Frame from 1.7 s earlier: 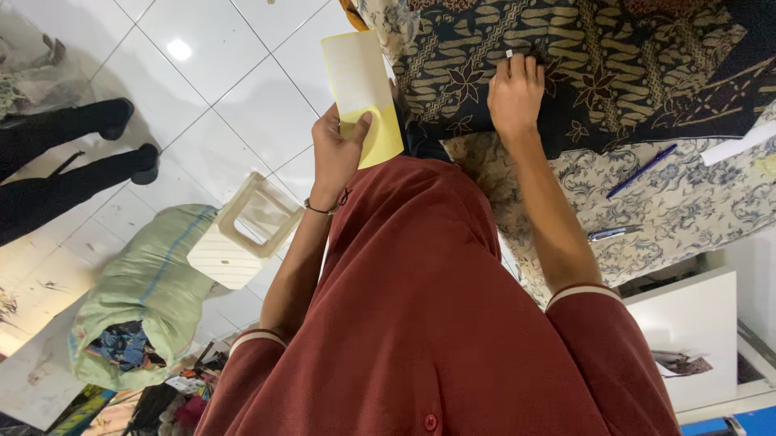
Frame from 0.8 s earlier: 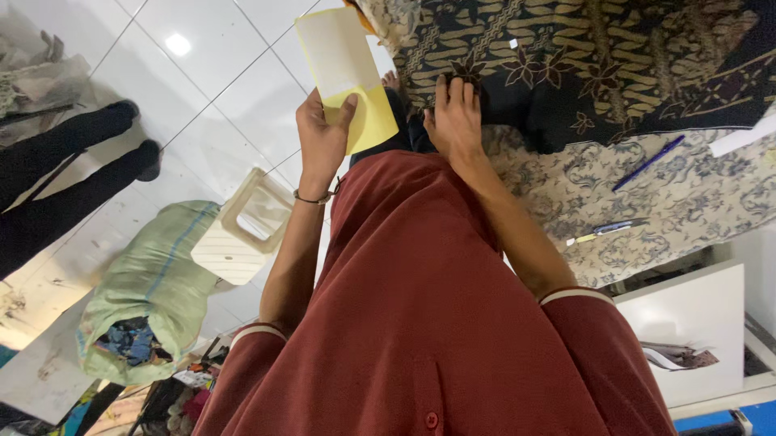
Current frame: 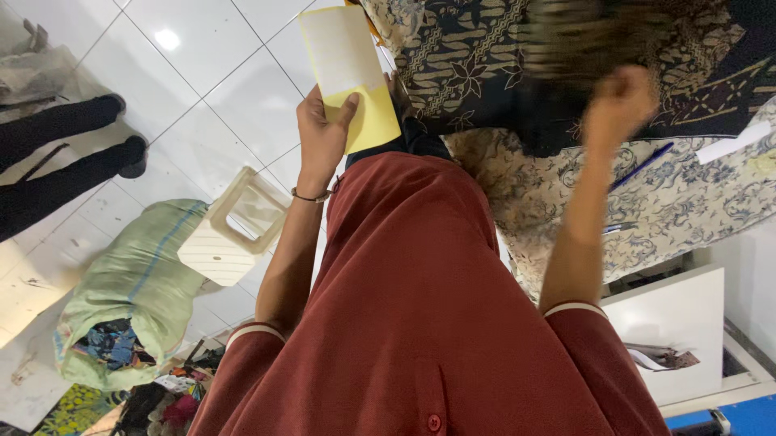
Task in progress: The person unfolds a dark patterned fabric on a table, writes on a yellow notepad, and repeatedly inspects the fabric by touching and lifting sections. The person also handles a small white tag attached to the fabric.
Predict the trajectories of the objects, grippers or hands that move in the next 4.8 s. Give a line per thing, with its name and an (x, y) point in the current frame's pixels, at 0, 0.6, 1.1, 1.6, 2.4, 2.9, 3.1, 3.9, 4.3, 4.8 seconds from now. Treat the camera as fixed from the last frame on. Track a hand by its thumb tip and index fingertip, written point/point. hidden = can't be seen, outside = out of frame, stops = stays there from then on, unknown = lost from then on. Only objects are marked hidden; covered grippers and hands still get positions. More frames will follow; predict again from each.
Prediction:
yellow and white sticker sheet: (350, 79) (408, 84) (396, 95) (397, 98) (402, 100) (403, 101) (402, 101) (385, 100) (377, 99) (364, 85)
stack of dark batik fabric pieces: (580, 67) (607, 65) stops
left hand: (357, 96)/(356, 83) (408, 117)/(414, 105) (412, 114)/(415, 103) (416, 113)/(416, 105) (416, 111)/(415, 102) (417, 111)/(416, 103) (416, 112)/(415, 102) (391, 107)/(387, 97) (386, 106)/(382, 96) (374, 95)/(367, 86)
right hand: (600, 90)/(604, 82) (427, 112)/(436, 105) (424, 117)/(431, 107) (425, 118)/(430, 110) (426, 120)/(432, 111) (429, 119)/(434, 113) (430, 119)/(434, 111) (525, 59)/(526, 57) (501, 81)/(514, 54) (445, 109)/(462, 86)

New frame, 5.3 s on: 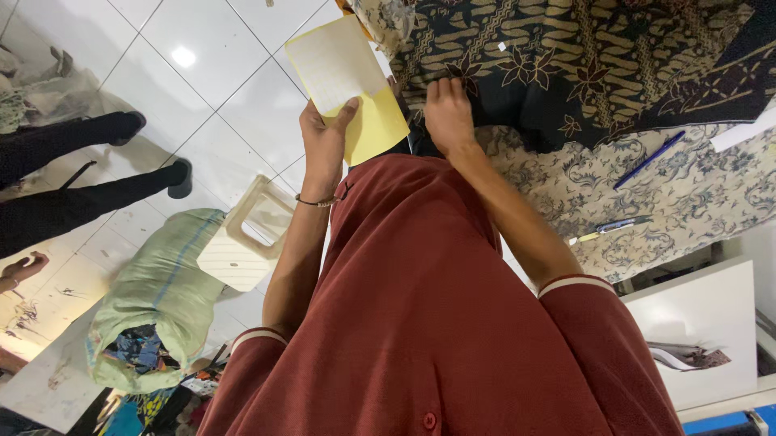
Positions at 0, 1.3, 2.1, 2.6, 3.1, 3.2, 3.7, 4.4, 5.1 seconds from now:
yellow and white sticker sheet: (347, 88) (397, 95) (402, 91) (355, 83) (331, 86) (332, 85) (324, 80) (324, 83) (381, 86)
stack of dark batik fabric pieces: (576, 65) (571, 48) (571, 48) (571, 48) (571, 48) (571, 48) (571, 48) (569, 47) (563, 47)
left hand: (354, 102)/(350, 91) (410, 118)/(415, 104) (412, 119)/(411, 99) (367, 102)/(361, 91) (346, 102)/(341, 91) (345, 100)/(339, 90) (340, 94)/(332, 84) (338, 94)/(332, 83) (385, 116)/(389, 95)
right hand: (434, 104)/(438, 91) (427, 118)/(438, 109) (432, 118)/(437, 110) (494, 64)/(497, 65) (473, 86)/(479, 60) (461, 90)/(471, 61) (424, 97)/(448, 73) (521, 82)/(523, 78) (405, 116)/(417, 102)

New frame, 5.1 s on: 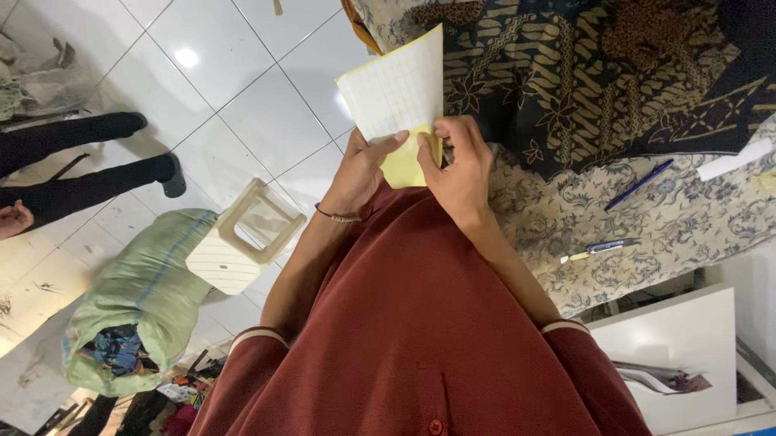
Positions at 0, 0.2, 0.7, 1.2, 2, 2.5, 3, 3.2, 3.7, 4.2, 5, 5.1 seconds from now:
yellow and white sticker sheet: (400, 107) (399, 108) (397, 114) (400, 119) (361, 100) (350, 91) (349, 90) (347, 86) (341, 86) (367, 88) (396, 32) (395, 23)
stack of dark batik fabric pieces: (582, 82) (582, 82) (582, 82) (582, 82) (582, 82) (582, 82) (577, 92) (579, 91) (590, 94) (592, 100) (585, 94) (587, 95)
left hand: (402, 135)/(407, 115) (405, 136)/(411, 116) (409, 138)/(416, 125) (412, 138)/(418, 125) (374, 124)/(373, 112) (366, 113)/(359, 101) (360, 112)/(354, 98) (358, 113)/(352, 98) (349, 114)/(341, 97) (366, 112)/(362, 93) (384, 48)/(386, 46) (383, 46)/(376, 48)
right hand: (422, 136)/(435, 125) (426, 133)/(439, 124) (434, 137)/(437, 131) (437, 135)/(437, 131) (517, 67)/(517, 68) (437, 121)/(457, 89) (423, 131)/(436, 107) (434, 134)/(431, 118) (445, 112)/(445, 108) (632, 116)/(635, 116) (647, 94)/(650, 117) (647, 102)/(651, 122)

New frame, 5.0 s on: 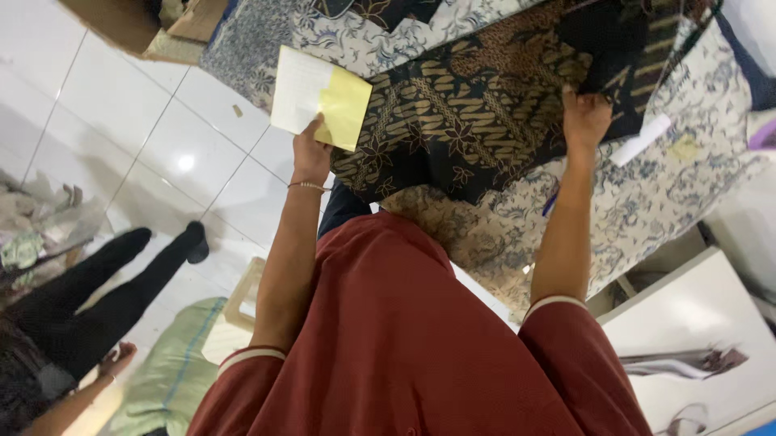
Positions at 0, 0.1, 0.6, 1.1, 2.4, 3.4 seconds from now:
yellow and white sticker sheet: (320, 98) (319, 91) (313, 74) stops
stack of dark batik fabric pieces: (509, 103) (510, 103) (503, 101) (517, 90) (533, 77) (542, 100)
left hand: (317, 113)/(322, 110) (317, 111)/(316, 114) (405, 103)/(393, 99) (376, 55)/(400, 95) (388, 41)/(391, 51) (460, 80)/(427, 58)
right hand: (569, 87)/(580, 106) (570, 95)/(581, 111) (543, 103)/(563, 109) (553, 94)/(525, 95) (433, 166)/(454, 135) (435, 184)/(435, 170)

